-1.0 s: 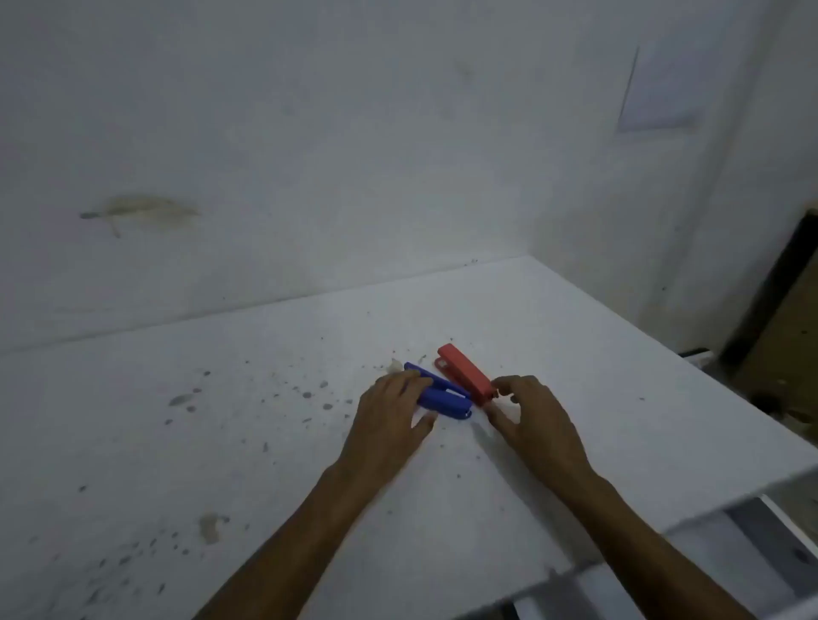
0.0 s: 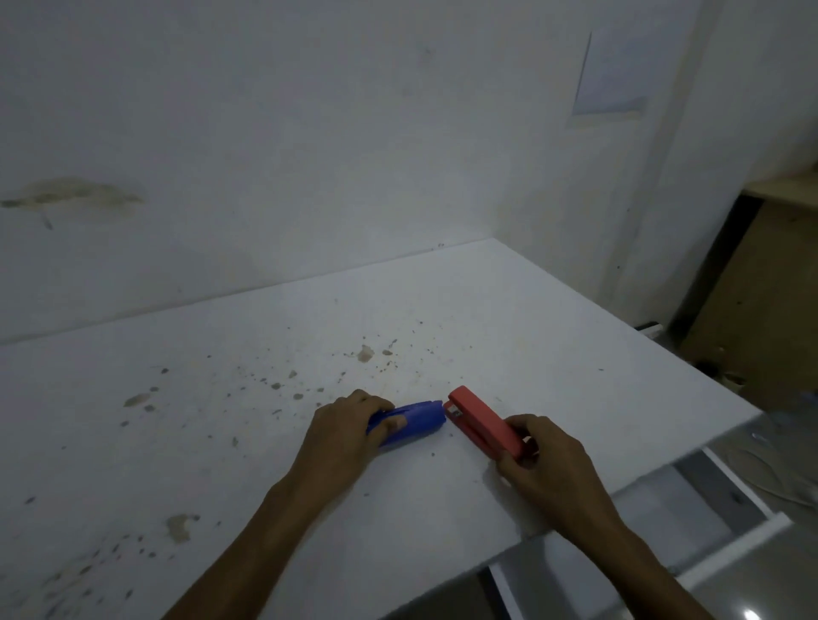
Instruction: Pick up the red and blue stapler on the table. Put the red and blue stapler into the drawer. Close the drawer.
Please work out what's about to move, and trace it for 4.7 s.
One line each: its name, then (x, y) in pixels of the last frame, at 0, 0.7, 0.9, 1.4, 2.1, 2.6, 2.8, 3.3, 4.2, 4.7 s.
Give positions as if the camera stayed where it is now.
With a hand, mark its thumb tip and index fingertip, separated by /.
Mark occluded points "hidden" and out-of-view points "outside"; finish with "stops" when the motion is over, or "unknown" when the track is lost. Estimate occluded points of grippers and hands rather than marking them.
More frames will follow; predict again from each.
red stapler: (486, 424) (570, 489) (685, 535) (694, 511) (678, 515) (686, 521) (686, 521) (686, 521) hidden hidden
blue stapler: (405, 423) (406, 425) (448, 446) (577, 517) (618, 578) (598, 579) (595, 573) (633, 587) hidden hidden
white desk drawer: (639, 543) (639, 543) (639, 543) (639, 543) (639, 543) (639, 543) (639, 543) (649, 548) (612, 519) (569, 527)
left hand: (398, 416)/(392, 405) (401, 419)/(394, 405) (441, 444)/(437, 424) (575, 512)/(560, 478) (613, 576)/(592, 532) (595, 572)/(589, 543) (593, 584)/(585, 554) outside/(631, 565) (604, 555)/(572, 470) (602, 560)/(574, 471)
right hand: (489, 450)/(501, 418) (586, 509)/(574, 490) (705, 552)/(685, 540) (686, 512)/(703, 527) (696, 525)/(702, 499) outside/(735, 601) outside outside/(669, 606) (623, 535)/(609, 552) (582, 486)/(566, 483)

